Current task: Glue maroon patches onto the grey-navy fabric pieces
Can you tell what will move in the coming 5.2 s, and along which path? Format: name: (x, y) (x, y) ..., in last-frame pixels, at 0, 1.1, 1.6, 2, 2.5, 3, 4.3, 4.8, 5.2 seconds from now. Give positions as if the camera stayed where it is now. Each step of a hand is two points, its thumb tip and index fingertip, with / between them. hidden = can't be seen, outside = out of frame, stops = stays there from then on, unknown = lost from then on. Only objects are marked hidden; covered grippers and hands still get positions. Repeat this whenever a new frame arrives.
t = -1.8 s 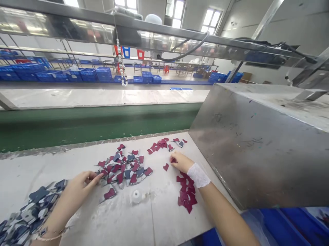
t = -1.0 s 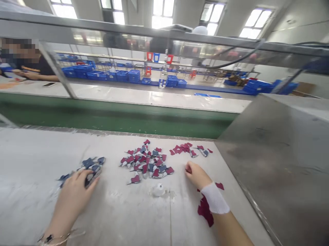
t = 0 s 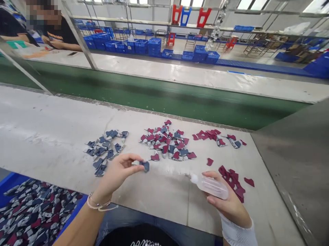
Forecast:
clear plastic glue bottle: (211, 186) (206, 211) (204, 214) (203, 217) (212, 232) (209, 240) (214, 237) (216, 240) (218, 243)
grey-navy fabric piece: (145, 166) (174, 194) (174, 196) (174, 195) (176, 197) stops
left hand: (143, 163)/(140, 159) (176, 212)/(173, 191) (171, 213)/(172, 193) (171, 211)/(172, 192) (176, 218)/(175, 195) (176, 218)/(176, 196) (174, 216)/(176, 194) (172, 216)/(175, 193) (171, 214)/(175, 192)
right hand: (208, 194)/(203, 177) (181, 208)/(193, 200) (180, 208)/(193, 205) (178, 210)/(189, 206) (180, 213)/(192, 212) (184, 218)/(192, 211) (180, 215)/(188, 205) unknown

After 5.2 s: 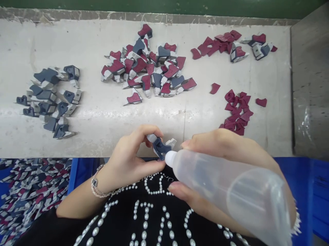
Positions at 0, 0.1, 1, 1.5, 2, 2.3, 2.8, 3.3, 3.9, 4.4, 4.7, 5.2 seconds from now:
clear plastic glue bottle: (229, 193) (230, 194) (230, 186) (241, 170) (252, 152) (186, 119) (155, 118) (152, 118) stops
grey-navy fabric piece: (161, 147) (159, 146) (157, 144) (156, 144) (150, 141) (139, 142) (142, 135) (155, 146) (171, 140) (169, 138) (171, 140) (170, 145)
maroon patch: (215, 88) (215, 88) (215, 88) (215, 88) (215, 88) (215, 88) (215, 88) (216, 85) (200, 146) (180, 142) (176, 143) (176, 148)
left hand: (161, 158)/(162, 137) (161, 156)/(160, 136) (161, 151)/(157, 136) (160, 152)/(156, 136) (157, 151)/(149, 134) (150, 148)/(139, 135) (154, 141)/(142, 133) (161, 150)/(155, 143) (174, 146)/(169, 140) (171, 144)/(168, 140) (174, 147)/(171, 142) (177, 156)/(173, 147)

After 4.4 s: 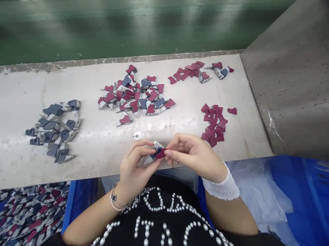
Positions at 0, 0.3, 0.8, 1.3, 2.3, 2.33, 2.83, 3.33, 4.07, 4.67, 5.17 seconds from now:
grey-navy fabric piece: (156, 152) (157, 153) (156, 158) (156, 164) (154, 163) (155, 162) (154, 168) (146, 168) (121, 150) (104, 102) (104, 102)
maroon patch: (161, 154) (160, 155) (160, 160) (160, 167) (156, 167) (156, 166) hidden hidden hidden hidden hidden
left hand: (159, 157)/(155, 153) (161, 159)/(157, 155) (164, 167)/(157, 159) (163, 175)/(155, 164) (160, 173)/(151, 165) (160, 172)/(151, 165) (160, 173)/(156, 171) (164, 171)/(155, 172) (127, 157)/(124, 149) (97, 106)/(94, 102) (77, 113)/(69, 108)
right hand: (163, 154)/(169, 153) (163, 155)/(171, 155) (161, 155)/(166, 152) (160, 158)/(160, 160) (163, 167)/(157, 165) (164, 167)/(157, 166) (156, 172)/(160, 179) (162, 169)/(151, 169) (182, 211)/(170, 197) unknown

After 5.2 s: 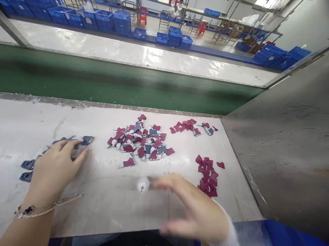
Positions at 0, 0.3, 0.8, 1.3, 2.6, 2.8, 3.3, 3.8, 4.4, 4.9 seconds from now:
clear plastic glue bottle: (143, 184) (144, 185) (187, 206) (199, 211) (195, 231) (192, 240) outside (181, 241) (180, 243) outside
grey-navy fabric piece: hidden (76, 141) (84, 147) (143, 202) (143, 203) (149, 201) (150, 208) (147, 212) stops
grey-navy fabric piece: (88, 140) (88, 140) (98, 149) (101, 146) stops
left hand: (87, 148)/(78, 141) (86, 142)/(81, 134) (87, 152)/(85, 139) (143, 210)/(140, 193) (151, 211)/(141, 196) (153, 212)/(146, 193) (157, 224)/(149, 202) (154, 227)/(150, 205) (154, 228)/(151, 207) (152, 231)/(151, 206)

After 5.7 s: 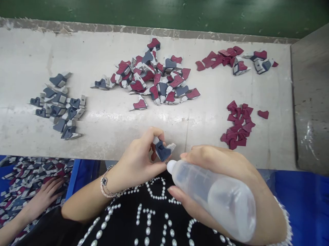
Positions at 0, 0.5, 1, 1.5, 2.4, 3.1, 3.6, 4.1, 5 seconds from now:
clear plastic glue bottle: (213, 196) (214, 190) (217, 193) (215, 200) (229, 184) (223, 186) (223, 128) (176, 117) (176, 116)
grey-navy fabric piece: (163, 150) (164, 150) (165, 150) (163, 149) (163, 149) (164, 152) (152, 139) (152, 143) (159, 142)
left hand: (167, 161)/(163, 144) (167, 162)/(164, 144) (167, 161)/(165, 144) (166, 154)/(161, 142) (167, 158)/(163, 144) (166, 160)/(166, 146) (160, 150)/(153, 135) (157, 149)/(150, 141) (161, 146)/(158, 140)
right hand: (170, 185)/(185, 179) (171, 182)/(186, 175) (172, 183)/(191, 179) (173, 183)/(189, 178) (178, 176)/(195, 164) (174, 175)/(193, 169) (216, 141)/(215, 115) (176, 124)/(172, 107) (227, 119)/(230, 114)

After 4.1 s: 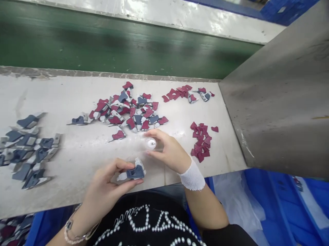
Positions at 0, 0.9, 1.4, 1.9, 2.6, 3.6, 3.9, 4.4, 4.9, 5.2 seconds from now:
grey-navy fabric piece: (133, 172) (139, 169) (140, 170) (145, 167) (144, 168) (146, 179) (148, 183) (149, 188) (149, 191) (148, 184)
maroon patch: hidden (197, 134) (195, 133) (170, 171) (147, 174) (149, 184) (148, 188) (151, 193) (151, 196) (149, 189)
left hand: (138, 177)/(131, 170) (142, 172)/(138, 167) (143, 175)/(140, 168) (147, 173)/(141, 167) (149, 174)/(142, 172) (151, 193)/(145, 184) (151, 193)/(145, 186) (154, 201)/(148, 191) (156, 207)/(148, 195) (151, 195)/(146, 188)
right hand: (153, 150)/(147, 136) (194, 137)/(195, 133) (193, 135)/(196, 130) (171, 175)/(167, 172) (150, 172)/(153, 172) (151, 178)/(151, 182) (152, 181)/(152, 186) (156, 184)/(148, 185) (157, 186)/(154, 190) (152, 188)/(147, 183)

